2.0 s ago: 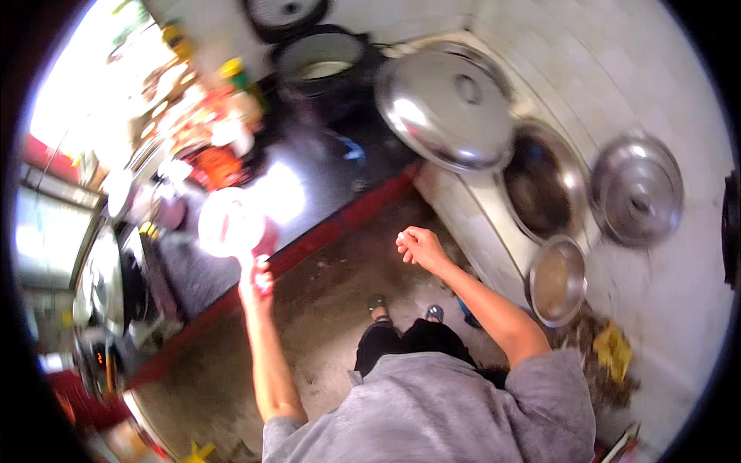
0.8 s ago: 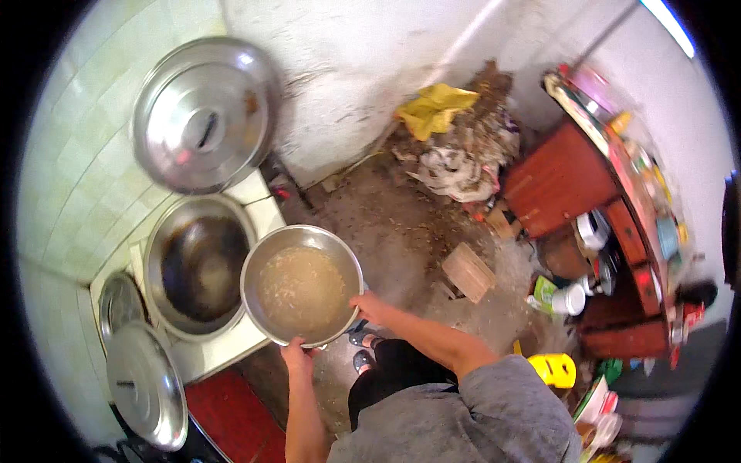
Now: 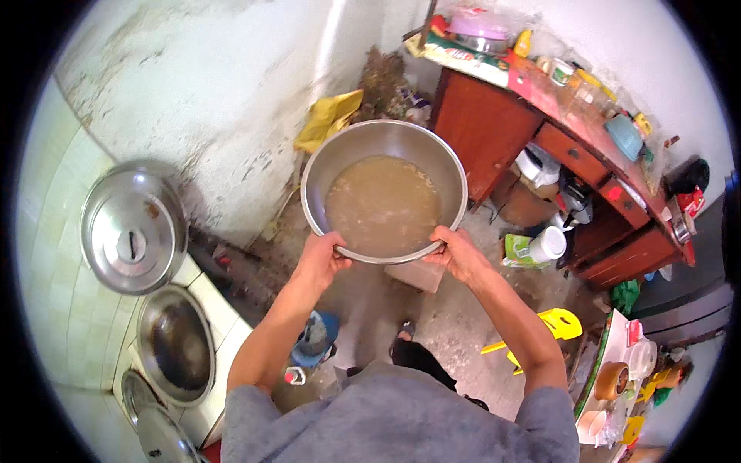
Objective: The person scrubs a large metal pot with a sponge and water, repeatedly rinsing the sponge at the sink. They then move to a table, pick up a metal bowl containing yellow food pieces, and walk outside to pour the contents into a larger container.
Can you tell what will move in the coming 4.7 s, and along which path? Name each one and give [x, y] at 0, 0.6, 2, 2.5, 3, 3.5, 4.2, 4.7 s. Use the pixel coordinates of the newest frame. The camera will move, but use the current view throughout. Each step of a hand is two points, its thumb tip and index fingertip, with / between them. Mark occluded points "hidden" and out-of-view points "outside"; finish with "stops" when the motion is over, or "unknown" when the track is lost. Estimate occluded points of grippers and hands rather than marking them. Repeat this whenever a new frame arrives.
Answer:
steel basin of brownish liquid: [383, 191] [490, 78] [470, 49] hidden hidden hidden hidden hidden
left hand: [340, 238]/[344, 238] [457, 82]/[458, 86] [432, 75]/[429, 73] [509, 254]/[502, 259] [474, 417]/[469, 417] outside outside outside
right hand: [434, 232]/[424, 233] [522, 104]/[518, 107] [496, 183]/[490, 183] [398, 387]/[402, 384] [332, 392]/[333, 386] [318, 414]/[320, 418] outside outside

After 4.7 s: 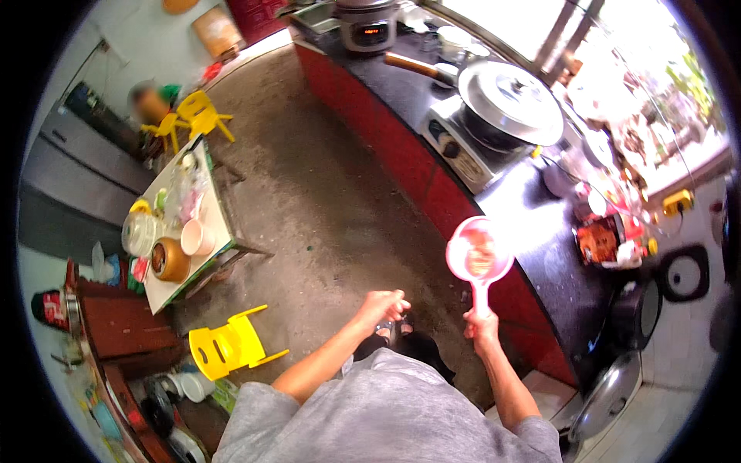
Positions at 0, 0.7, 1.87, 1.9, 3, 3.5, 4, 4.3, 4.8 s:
pink plastic water scoop: [479, 251] [248, 156] [266, 18] [270, 15] [318, 7] [323, 3] outside stops
tan loofah sponge: [478, 251] [242, 150] [299, 8] [302, 8] [351, 10] [314, 7] outside stops
left hand: [399, 291]/[402, 305] [265, 206]/[267, 198] [255, 36]/[257, 37] [257, 33]/[259, 33] [307, 13]/[305, 16] [315, 5]/[309, 13] stops
right hand: [467, 313]/[472, 312] [268, 171]/[268, 168] [299, 11]/[301, 8] [303, 10]/[306, 7] [355, 10]/[357, 11] [323, 12]/[325, 13] [341, 38]/[341, 41] [330, 53]/[338, 53] [326, 51]/[336, 49]

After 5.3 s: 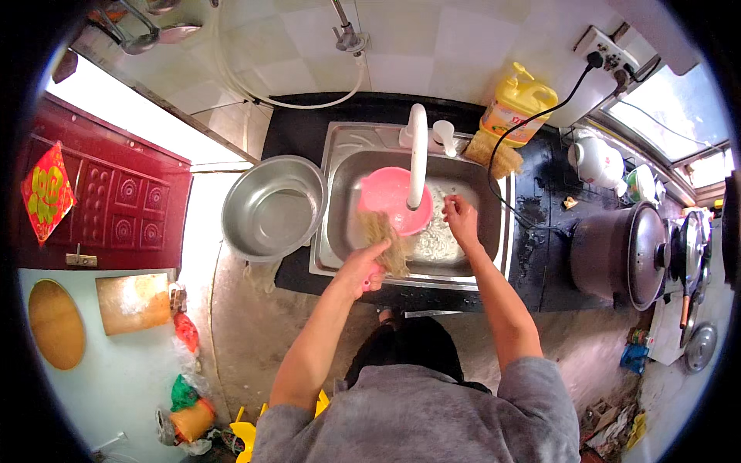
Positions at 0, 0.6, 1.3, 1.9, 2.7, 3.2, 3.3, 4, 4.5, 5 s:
pink plastic water scoop: [395, 203] [403, 213] [455, 269] [610, 388] [668, 365] [692, 347] [695, 342] [704, 315] [705, 305] [704, 302]
tan loofah sponge: [383, 241] [396, 254] [414, 328] [596, 408] [624, 435] [665, 380] [673, 366] [687, 322] [675, 319] [676, 331]
left hand: [388, 240]/[390, 254] [401, 253]/[406, 263] [410, 319]/[410, 335] [589, 396]/[579, 404] [656, 375]/[655, 376] [684, 353]/[683, 353] [687, 348]/[686, 348] [698, 318]/[699, 315] stops
right hand: [446, 206]/[444, 203] [443, 168]/[437, 144] [414, 350]/[434, 296] [595, 412]/[605, 405] [622, 441]/[625, 436] [666, 383]/[666, 382] [675, 369]/[674, 368] [689, 323]/[687, 322] [677, 319]/[675, 321] [675, 330]/[676, 332]

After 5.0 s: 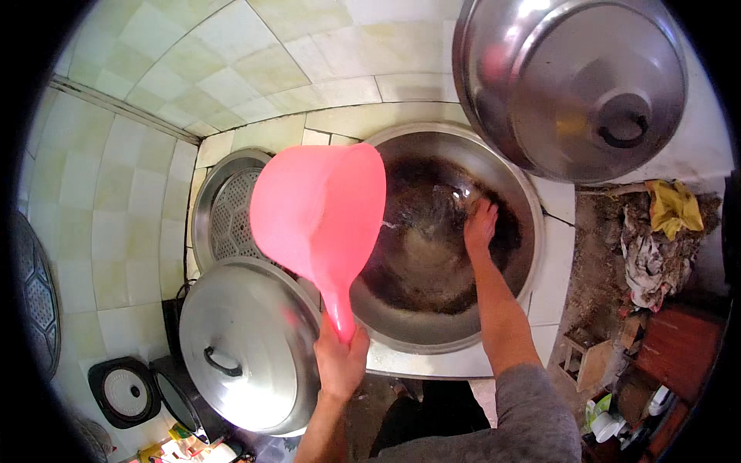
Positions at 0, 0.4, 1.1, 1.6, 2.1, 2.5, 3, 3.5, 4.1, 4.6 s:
pink plastic water scoop: [318, 214] [299, 218] [253, 240] [242, 253] [297, 255] [311, 245] [349, 238] [351, 247] [347, 242] [368, 240]
tan loofah sponge: [476, 206] [406, 254] [366, 141] [376, 320] [496, 228] [449, 239] [482, 301] [497, 218] [445, 228] [503, 185]
left hand: [359, 326]/[346, 314] [350, 328]/[335, 313] [326, 354]/[309, 330] [327, 385]/[310, 358] [354, 383]/[340, 356] [358, 361]/[347, 335] [374, 347]/[368, 324] [382, 346]/[373, 325] [379, 340]/[371, 319] [394, 343]/[387, 322]
right hand: [471, 215]/[479, 204] [419, 273]/[405, 255] [378, 155]/[367, 143] [380, 335]/[375, 334] [488, 242]/[480, 235] [449, 249]/[440, 244] [478, 307]/[471, 296] [490, 226]/[504, 213] [445, 239]/[434, 226] [502, 213]/[497, 191]

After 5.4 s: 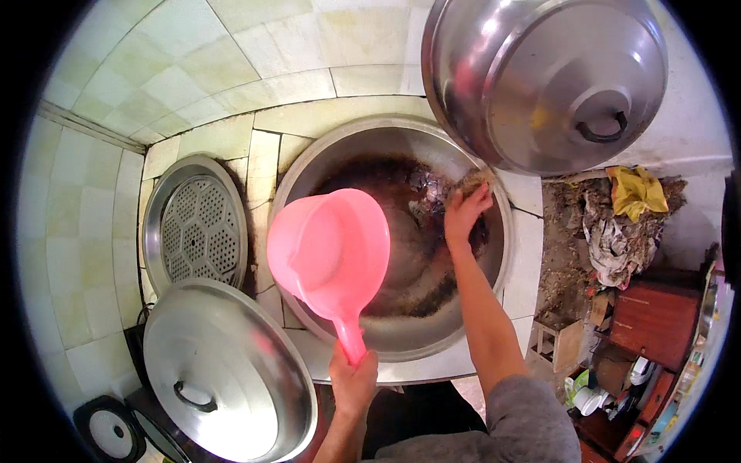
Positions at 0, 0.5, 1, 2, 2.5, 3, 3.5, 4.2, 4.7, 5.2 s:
pink plastic water scoop: [328, 253] [326, 251] [281, 259] [236, 306] [264, 345] [318, 287] [285, 288] [344, 246] [426, 276] [402, 455]
tan loofah sponge: [472, 186] [399, 214] [363, 175] [388, 320] [412, 324] [445, 196] [410, 181] [419, 240] [469, 275] [439, 437]
left hand: [364, 354]/[354, 333] [361, 353]/[350, 331] [340, 365]/[326, 341] [325, 418]/[306, 392] [349, 445]/[331, 421] [365, 395]/[350, 372] [344, 384]/[327, 365] [359, 322]/[345, 308] [428, 331]/[425, 322] outside
right hand: [457, 193]/[481, 181] [393, 241]/[384, 224] [357, 207]/[355, 184] [380, 321]/[372, 319] [408, 333]/[402, 324] [442, 209]/[439, 192] [415, 195]/[416, 177] [423, 245]/[421, 227] [475, 282]/[478, 257] [442, 441]/[439, 429]

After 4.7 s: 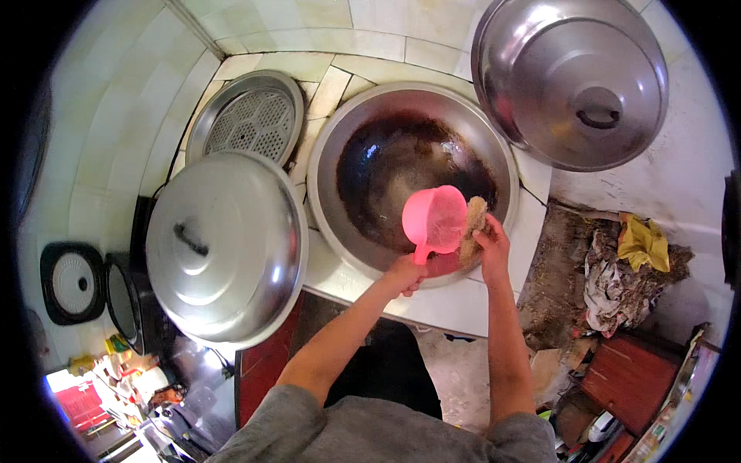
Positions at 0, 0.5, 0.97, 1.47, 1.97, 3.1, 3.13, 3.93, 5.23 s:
pink plastic water scoop: [434, 220] [364, 360] [304, 462] outside outside outside outside [290, 462] [419, 190]
tan loofah sponge: [472, 227] [409, 344] [303, 461] outside outside outside outside [391, 462] [485, 245]
left hand: [421, 272]/[421, 265] [379, 417]/[386, 400] outside outside outside outside outside outside [415, 237]/[407, 226]
right hand: [476, 233]/[483, 214] [411, 349]/[413, 328] [309, 462]/[295, 457] outside outside outside outside outside/[398, 462] [500, 252]/[501, 229]

